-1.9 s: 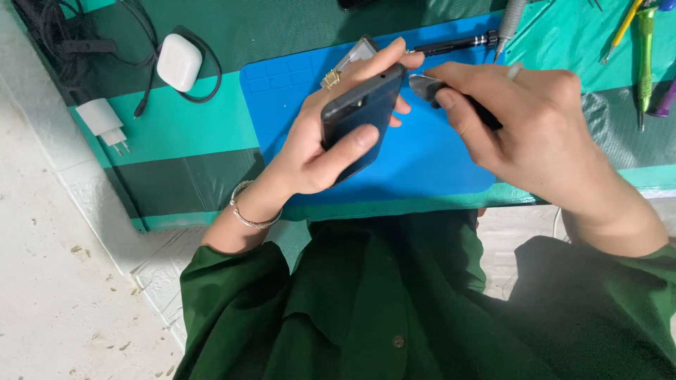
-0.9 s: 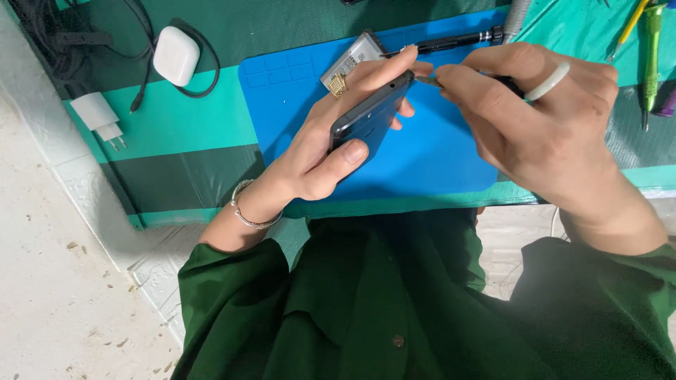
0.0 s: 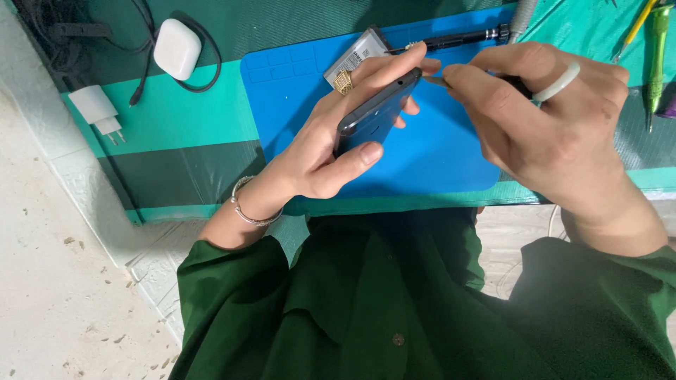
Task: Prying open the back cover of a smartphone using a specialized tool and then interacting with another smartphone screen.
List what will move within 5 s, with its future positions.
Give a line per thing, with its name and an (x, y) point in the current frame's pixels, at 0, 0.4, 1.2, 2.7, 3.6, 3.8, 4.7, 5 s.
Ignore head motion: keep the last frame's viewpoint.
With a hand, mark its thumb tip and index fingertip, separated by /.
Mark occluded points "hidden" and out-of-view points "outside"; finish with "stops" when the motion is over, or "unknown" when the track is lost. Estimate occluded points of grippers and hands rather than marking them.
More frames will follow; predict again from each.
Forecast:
dark gray metal-backed smartphone: (376, 118) (383, 121) (371, 129) (371, 130) (378, 136) (377, 135) (396, 136) (391, 140)
black-handled metal pry tool: (501, 81) (483, 94) (426, 83) (424, 83) (432, 83) (428, 86) (443, 91) (438, 86)
left hand: (380, 152)/(411, 63) (401, 155)/(420, 70) (397, 139)/(417, 68) (403, 143)/(410, 65) (404, 157)/(423, 71) (404, 148)/(416, 64) (427, 162)/(436, 79) (422, 147)/(431, 66)
right hand: (453, 87)/(454, 71) (439, 97)/(448, 76) (427, 79)/(447, 80) (452, 72)/(442, 76) (444, 77)/(446, 72) (435, 80)/(438, 68) (459, 85)/(462, 71) (444, 74)/(459, 74)

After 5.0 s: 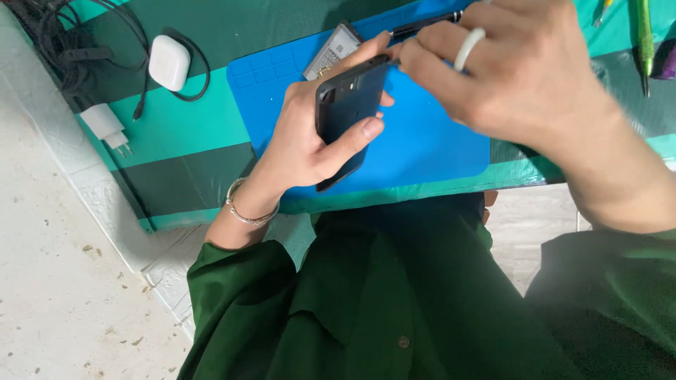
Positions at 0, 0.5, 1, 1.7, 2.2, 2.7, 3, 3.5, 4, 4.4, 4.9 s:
dark gray metal-backed smartphone: (349, 118) (339, 114) (341, 120) (338, 112) (326, 107) (327, 120) (332, 122) (334, 124) (302, 118) (307, 119) (309, 118)
black-handled metal pry tool: (394, 62) (377, 54) (386, 53) (399, 53) (425, 91) (424, 100) (427, 98) (431, 101) (431, 113) (400, 103) (415, 105)
left hand: (380, 122)/(377, 41) (370, 109)/(360, 42) (364, 104)/(367, 43) (362, 103)/(376, 40) (343, 120)/(354, 50) (343, 131)/(355, 63) (349, 137)/(360, 69) (351, 139)/(363, 70) (293, 159)/(324, 51) (336, 138)/(324, 48) (339, 130)/(324, 60)
right hand: (398, 50)/(412, 48) (377, 31)/(405, 43) (429, 29)/(424, 24) (416, 77)/(406, 48) (400, 94)/(377, 73) (398, 99)/(377, 83) (404, 95)/(381, 83) (409, 96)/(385, 83) (404, 138)/(388, 101) (375, 114)/(371, 93) (389, 117)/(375, 88)

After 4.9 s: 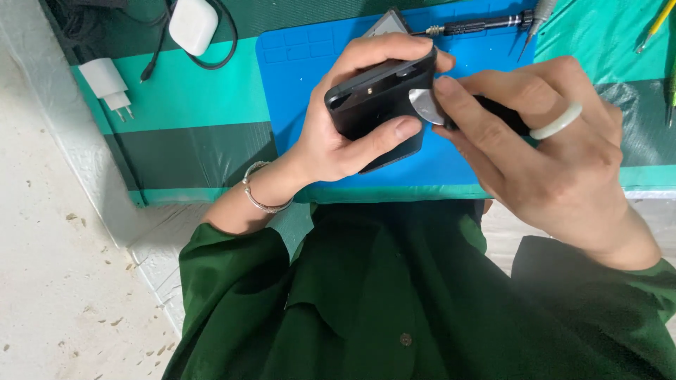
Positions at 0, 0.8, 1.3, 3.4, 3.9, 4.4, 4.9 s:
dark gray metal-backed smartphone: (382, 109) (389, 123) (392, 129) (322, 96) (326, 99) (342, 114) (342, 114)
black-handled metal pry tool: (481, 110) (462, 163) (468, 162) (471, 101) stops
black iPhone with lit screen: hidden hidden hidden hidden hidden outside (335, 38)
left hand: (409, 126)/(417, 50) (418, 171)/(430, 77) (427, 166)/(422, 81) (291, 32)/(285, 26) (293, 37)/(287, 20) (286, 42)/(294, 49) (223, 74)/(337, 66)
right hand: (447, 119)/(447, 87) (447, 118)/(446, 143) (449, 117)/(443, 135) unknown

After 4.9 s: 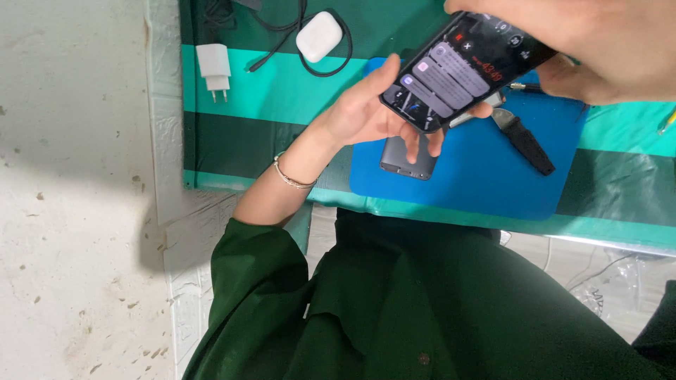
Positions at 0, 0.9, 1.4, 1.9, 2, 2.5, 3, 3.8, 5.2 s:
black iPhone with lit screen: (470, 65) (452, 32) (462, 26) (489, 21) (494, 32) (529, 50) (614, 34) (612, 34) (575, 49)
left hand: (394, 67)/(466, 86) (400, 51)/(455, 23) (411, 53)/(443, 9) (431, 60)/(466, 17) (435, 67)/(471, 23) (467, 82)/(497, 35) (554, 23)/(585, 10) (515, 27)/(525, 12) (519, 76)/(533, 10)

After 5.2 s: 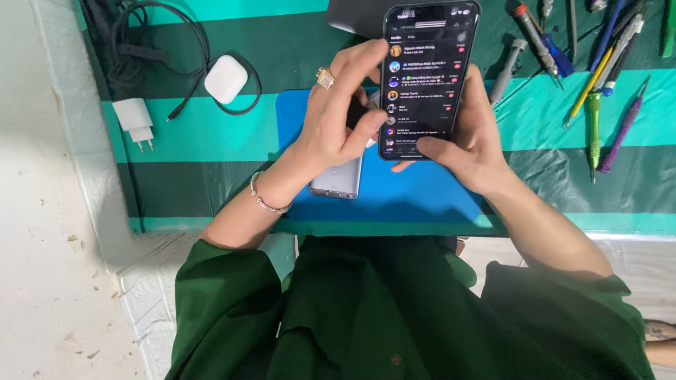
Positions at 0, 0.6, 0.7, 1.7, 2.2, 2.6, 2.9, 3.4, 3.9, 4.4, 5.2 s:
black iPhone with lit screen: (427, 81) (421, 85) (421, 85) (443, 78) (440, 85) (437, 88) (436, 88) (436, 88) (435, 87) (433, 82) (425, 87)
left hand: (380, 113)/(380, 50) (379, 133)/(392, 65) (380, 132)/(397, 63) (351, 81)/(363, 35) (372, 109)/(395, 77) (375, 119)/(395, 90) (375, 120)/(395, 90) (375, 120)/(394, 89) (376, 122)/(393, 90) (383, 116)/(405, 75) (389, 124)/(400, 71)
right hand: (415, 139)/(434, 69) (407, 146)/(430, 81) (407, 146)/(431, 82) (428, 152)/(455, 68) (418, 153)/(450, 74) (413, 153)/(447, 73) (407, 160)/(443, 77) (409, 159)/(442, 79) (410, 157)/(443, 75) (416, 141)/(444, 73) (419, 138)/(441, 60)

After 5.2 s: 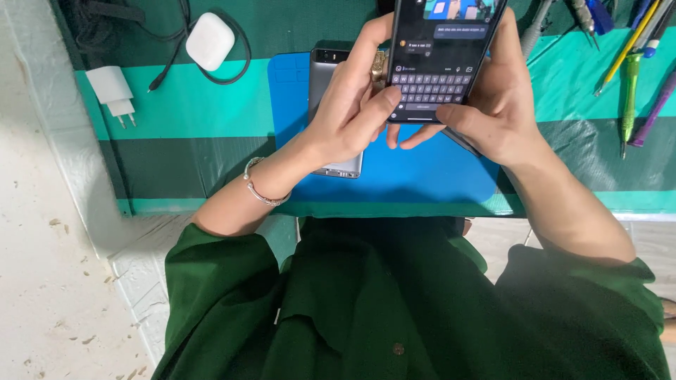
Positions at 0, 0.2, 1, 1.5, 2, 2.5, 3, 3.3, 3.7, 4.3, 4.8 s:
left hand: (399, 90)/(413, 25) (414, 98)/(412, 31) (407, 95)/(408, 32) (410, 94)/(409, 35) (410, 102)/(407, 31) (404, 101)/(407, 29) (416, 106)/(404, 29) (412, 105)/(406, 28) (405, 97)/(404, 30) (407, 105)/(408, 38) (406, 105)/(401, 35)
right hand: (433, 109)/(464, 10) (433, 109)/(459, 19) (423, 109)/(456, 24) (429, 105)/(457, 31) (428, 111)/(458, 25) (456, 109)/(462, 15) (451, 111)/(458, 24) (449, 113)/(456, 21) (450, 112)/(455, 24) (441, 101)/(460, 26) (443, 113)/(452, 34)

